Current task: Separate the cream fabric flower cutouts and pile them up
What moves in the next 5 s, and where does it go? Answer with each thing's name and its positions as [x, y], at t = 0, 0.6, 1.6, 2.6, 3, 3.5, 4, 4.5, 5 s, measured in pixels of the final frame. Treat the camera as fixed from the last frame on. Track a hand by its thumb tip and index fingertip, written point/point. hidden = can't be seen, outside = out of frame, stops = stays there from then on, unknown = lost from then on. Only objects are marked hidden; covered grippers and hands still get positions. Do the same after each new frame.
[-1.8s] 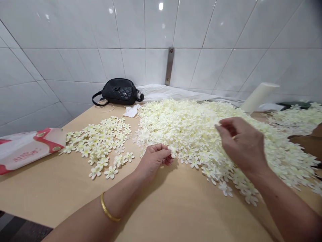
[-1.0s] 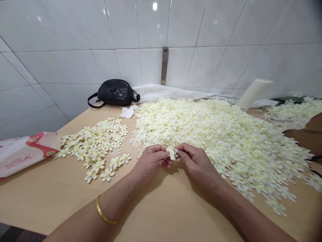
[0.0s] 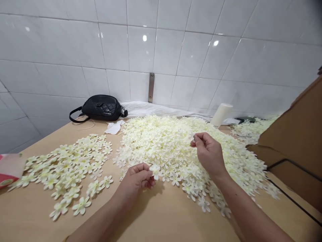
right hand: [193, 136]/[191, 140] [161, 171]/[158, 171] [161, 172]/[158, 179] [190, 150]/[190, 145] [161, 172]/[157, 173] [161, 172]/[159, 180] [175, 158]/[174, 164] [164, 170]/[157, 167] [162, 171]/[159, 176]

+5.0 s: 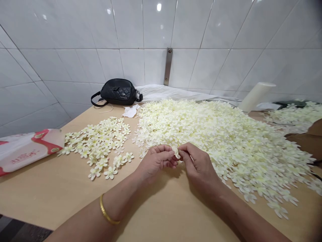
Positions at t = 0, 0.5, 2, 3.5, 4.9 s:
stack of cream fabric flowers: [176, 151] [173, 153] [169, 148] [171, 150] [174, 152]
left hand: [177, 153]/[174, 155] [178, 153]/[172, 157] [171, 147]/[167, 151] [173, 152]/[168, 154] [177, 155]/[174, 158]
right hand: [182, 152]/[178, 156] [180, 154]/[178, 161] [181, 139]/[178, 139] [199, 134]/[197, 129] [178, 151]/[176, 160]

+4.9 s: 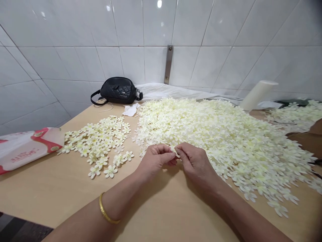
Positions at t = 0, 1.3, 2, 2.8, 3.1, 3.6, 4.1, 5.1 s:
left hand: [178, 154]/[175, 157] [174, 150]/[172, 154] [173, 149]/[172, 154] [176, 149]/[176, 155] [177, 149]/[175, 154] [174, 150]/[170, 153] [175, 149]/[171, 153] [177, 155]/[172, 156]
right hand: [178, 150]/[176, 159] [177, 149]/[177, 157] [182, 147]/[178, 150] [180, 149]/[180, 159] [179, 149]/[180, 158] [207, 130]/[204, 136] [194, 138]/[189, 139] [179, 152]/[177, 161]

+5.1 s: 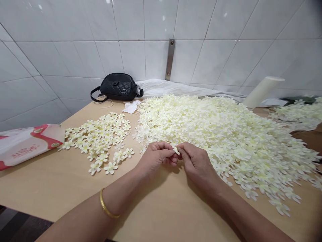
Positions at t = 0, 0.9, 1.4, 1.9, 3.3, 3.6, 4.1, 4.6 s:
left hand: [178, 152]/[173, 153] [176, 147]/[176, 153] [180, 150]/[179, 156] [177, 153]/[178, 159] [173, 142]/[171, 152] [173, 145]/[170, 153] [177, 150]/[177, 156] [179, 154]/[180, 160]
right hand: [180, 149]/[178, 158] [181, 153]/[172, 153] [182, 150]/[174, 155] [182, 149]/[177, 156] [236, 116]/[234, 104] [181, 145]/[175, 149] [179, 150]/[172, 153] [182, 152]/[176, 158]

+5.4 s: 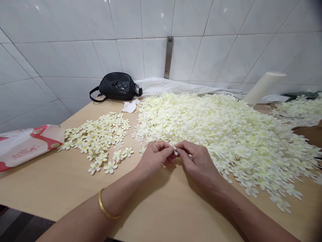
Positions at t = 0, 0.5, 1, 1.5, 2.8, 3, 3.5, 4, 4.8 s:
stack of cream fabric flowers: [175, 150] [173, 147] [171, 144] [172, 145] [171, 146] [173, 146] [176, 150] [175, 149] [172, 145]
cream fabric flower cutout: hidden [176, 148] [246, 113] hidden hidden hidden hidden hidden hidden
left hand: [178, 148]/[175, 155] [175, 150]/[172, 154] [171, 145]/[170, 152] [173, 145]/[172, 151] [174, 147]/[172, 152] [175, 147]/[175, 150] [179, 149]/[182, 152] [179, 150]/[177, 155] [170, 148]/[169, 151]
right hand: [179, 149]/[173, 155] [177, 147]/[176, 152] [244, 114]/[240, 115] [175, 146]/[173, 147] [178, 147]/[171, 148] [179, 148]/[170, 149] [181, 149]/[171, 151] [178, 149]/[170, 152] [198, 132]/[193, 135]

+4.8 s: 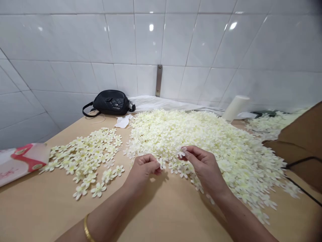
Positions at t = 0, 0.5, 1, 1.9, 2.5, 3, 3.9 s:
second stack of cream fabric flowers: [99, 190] [99, 190] [99, 190] [99, 190] [96, 191] [111, 198] [142, 210]
left hand: [161, 165]/[159, 169] [161, 158]/[159, 163] [164, 152]/[162, 158] [142, 135]/[142, 132] [92, 202]/[99, 192] [104, 180]/[110, 173] [134, 172]/[136, 164]
right hand: [184, 150]/[181, 152] [208, 137]/[203, 128] [163, 188]/[165, 197] [159, 198]/[163, 208] [151, 206]/[149, 208] [149, 206]/[149, 208] [154, 196]/[150, 199]

